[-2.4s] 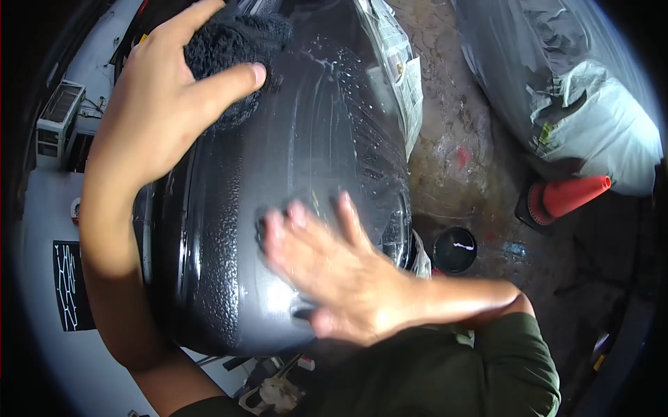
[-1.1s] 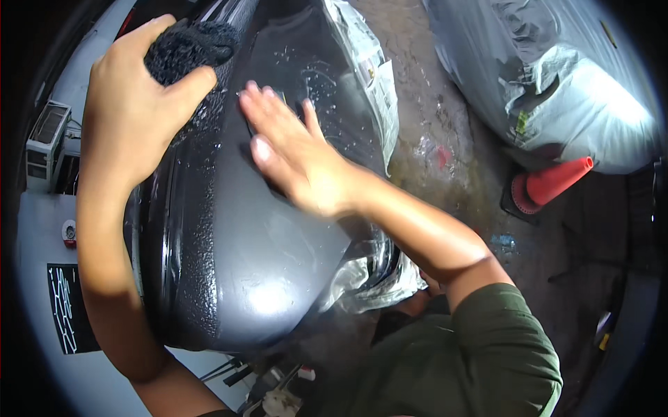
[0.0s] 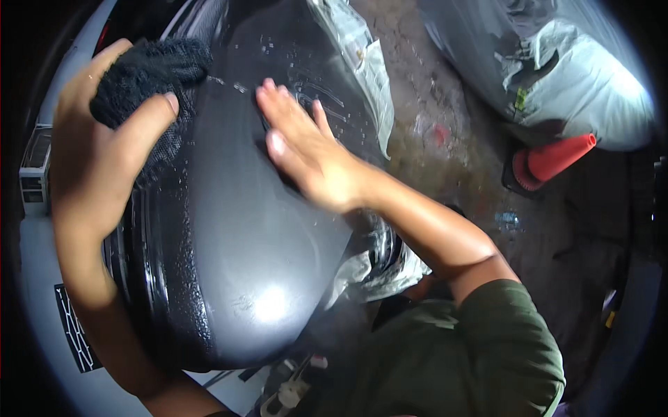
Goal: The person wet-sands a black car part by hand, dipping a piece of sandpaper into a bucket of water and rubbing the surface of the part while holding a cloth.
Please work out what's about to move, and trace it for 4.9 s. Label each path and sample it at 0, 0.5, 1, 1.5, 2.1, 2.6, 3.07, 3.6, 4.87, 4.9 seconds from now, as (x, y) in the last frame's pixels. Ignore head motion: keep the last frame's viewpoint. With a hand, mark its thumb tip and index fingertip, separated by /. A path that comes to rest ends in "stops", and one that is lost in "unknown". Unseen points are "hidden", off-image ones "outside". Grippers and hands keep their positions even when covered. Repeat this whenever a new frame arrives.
dark fluffy cloth: (149, 89) (152, 93) (156, 102) (157, 96) (157, 112) (160, 107) (167, 103) (164, 100) (155, 103) (153, 104)
sandpaper wrapped around a block: hidden hidden (297, 196) (293, 176) (290, 153) (283, 118) (278, 89) hidden hidden hidden
left hand: (147, 98)/(117, 52) (157, 110)/(149, 52) (162, 119)/(153, 58) (154, 123)/(145, 61) (159, 128)/(156, 66) (146, 133)/(125, 72) (170, 130)/(173, 84) (175, 125)/(177, 83) (145, 150)/(128, 85) (141, 152)/(122, 88)
right hand: (271, 150)/(267, 98) (273, 134)/(274, 88) (303, 237)/(273, 164) (276, 102)/(271, 59) (309, 206)/(279, 140) (315, 222)/(282, 155) (292, 143)/(279, 95) (320, 199)/(290, 141) (299, 175)/(282, 117) (288, 144)/(278, 91)

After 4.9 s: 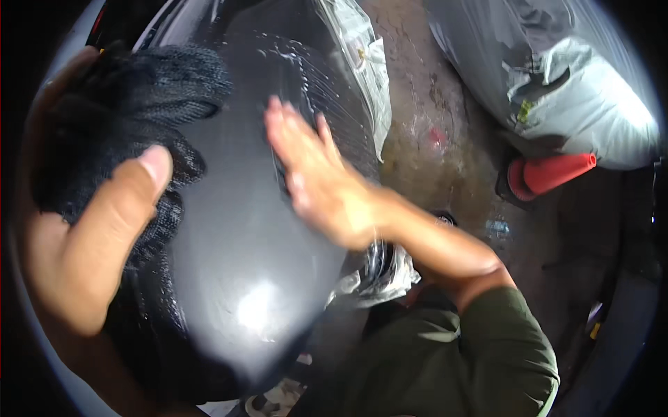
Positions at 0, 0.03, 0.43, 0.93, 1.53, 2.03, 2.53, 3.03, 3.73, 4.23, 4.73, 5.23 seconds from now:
dark fluffy cloth: (123, 123) (121, 123) (136, 121) (117, 138) (122, 129) (118, 126) (166, 120) (185, 129) (159, 63) (149, 32) (158, 54) (145, 51)
sandpaper wrapped around a block: hidden hidden (273, 88) (272, 77) (272, 65) (285, 139) hidden hidden (290, 167) (277, 187) (263, 208) (249, 232)
left hand: (114, 183)/(93, 102) (111, 185)/(87, 105) (166, 139)/(164, 55) (107, 170)/(86, 94) (120, 165)/(102, 95) (130, 127)/(93, 77) (162, 145)/(160, 78) (197, 136)/(179, 108) (176, 46)/(141, 25) (168, 56)/(132, 31) (173, 64)/(136, 33) (166, 56)/(135, 41)
right hand: (290, 199)/(274, 128) (279, 162)/(270, 97) (264, 132)/(257, 74) (293, 201)/(271, 133) (266, 95)/(264, 52) (286, 195)/(277, 124) (296, 285)/(263, 221) (261, 136)/(259, 81) (291, 211)/(281, 140) (268, 84)/(272, 46) (256, 149)/(241, 81) (277, 287)/(225, 224)

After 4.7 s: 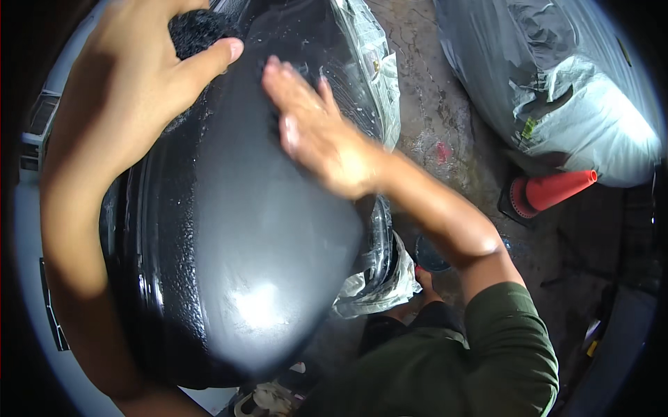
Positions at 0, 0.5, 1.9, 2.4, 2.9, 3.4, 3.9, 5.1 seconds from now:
dark fluffy cloth: (201, 36) (188, 32) (208, 56) (200, 42) (185, 29) (190, 42) (344, 213) (472, 291)
sandpaper wrapped around a block: (285, 195) (269, 216) (279, 248) hidden hidden hidden hidden hidden
left hand: (217, 47)/(182, 13) (209, 40)/(177, 22) (241, 68)/(205, 59) (235, 42)/(189, 9) (225, 20)/outside (246, 38)/(203, 46) (358, 276)/(383, 159) (279, 332)/(251, 304)
right hand: (283, 139)/(271, 76) (291, 273)/(246, 205) (305, 266)/(258, 202) (266, 162)/(250, 97) (267, 173)/(246, 107) (294, 206)/(263, 143) (408, 188)/(352, 162) (485, 284)/(486, 281)

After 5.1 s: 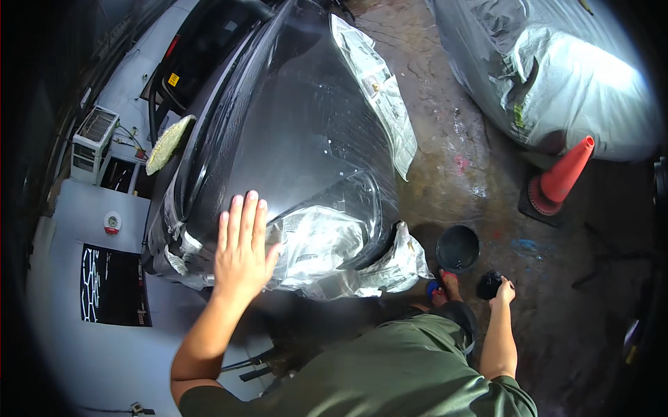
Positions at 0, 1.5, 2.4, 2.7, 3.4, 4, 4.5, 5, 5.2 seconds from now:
dark fluffy cloth: (490, 285) (459, 249) (454, 237) (414, 171) (261, 87) (241, 75) (236, 73) stops
sandpaper wrapped around a block: hidden hidden hidden (453, 180) (306, 146) (286, 102) (288, 99) (290, 100) (282, 109)
left hand: (278, 247)/(259, 201) (440, 275)/(445, 284) (459, 226)/(453, 221) (423, 180)/(416, 162) (256, 102)/(250, 84) (242, 79)/(236, 68) stops
right hand: (501, 275)/(503, 274) (463, 267)/(463, 265) (455, 219)/(449, 219) (459, 172)/(448, 169) (313, 185)/(295, 152) (281, 115)/(273, 109) (278, 110)/(264, 103) (279, 107)/(264, 100) (280, 114)/(266, 110)

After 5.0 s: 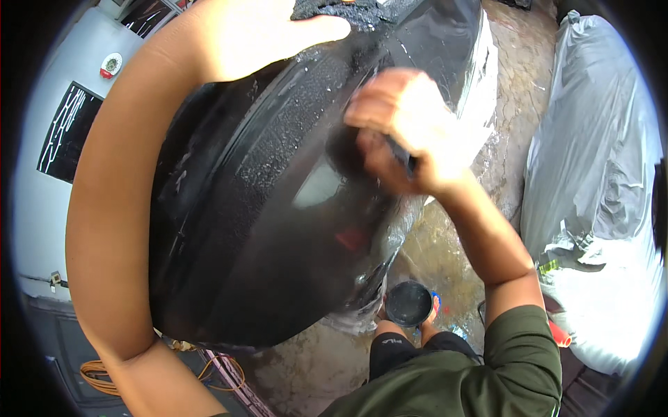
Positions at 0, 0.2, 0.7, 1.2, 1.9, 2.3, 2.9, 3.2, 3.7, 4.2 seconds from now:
sandpaper wrapped around a block: (395, 144) (370, 153) (358, 172) (355, 186) (389, 146) (365, 194) (397, 124) (378, 164) (377, 180) (370, 181)
right hand: (366, 129)/(352, 109) (358, 151)/(342, 136) (350, 172)/(334, 155) (339, 174)/(327, 158) (364, 138)/(349, 115) (335, 179)/(332, 156) (352, 139)/(358, 113) (337, 175)/(333, 150) (332, 179)/(329, 158) (330, 190)/(327, 164)

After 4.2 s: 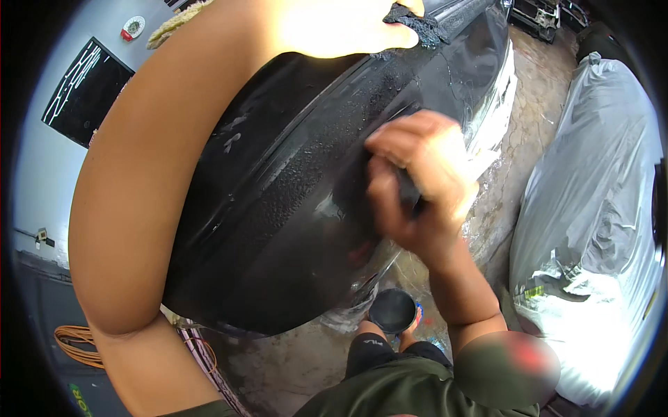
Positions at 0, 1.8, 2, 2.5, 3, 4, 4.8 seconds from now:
sandpaper wrapped around a block: (407, 181) (407, 184) (391, 211) (396, 221) (442, 128) (449, 101) (437, 135)
left hand: (413, 41)/(407, 11) (417, 37)/(416, 9) (424, 42)/(422, 12) (417, 43)/(417, 17) (418, 43)/(412, 12) stops
right hand: (365, 184)/(372, 158) (346, 196)/(351, 178) (364, 172)/(367, 159) (381, 163)/(372, 148) (413, 132)/(430, 121) (425, 105)/(429, 83) (412, 115)/(413, 95)

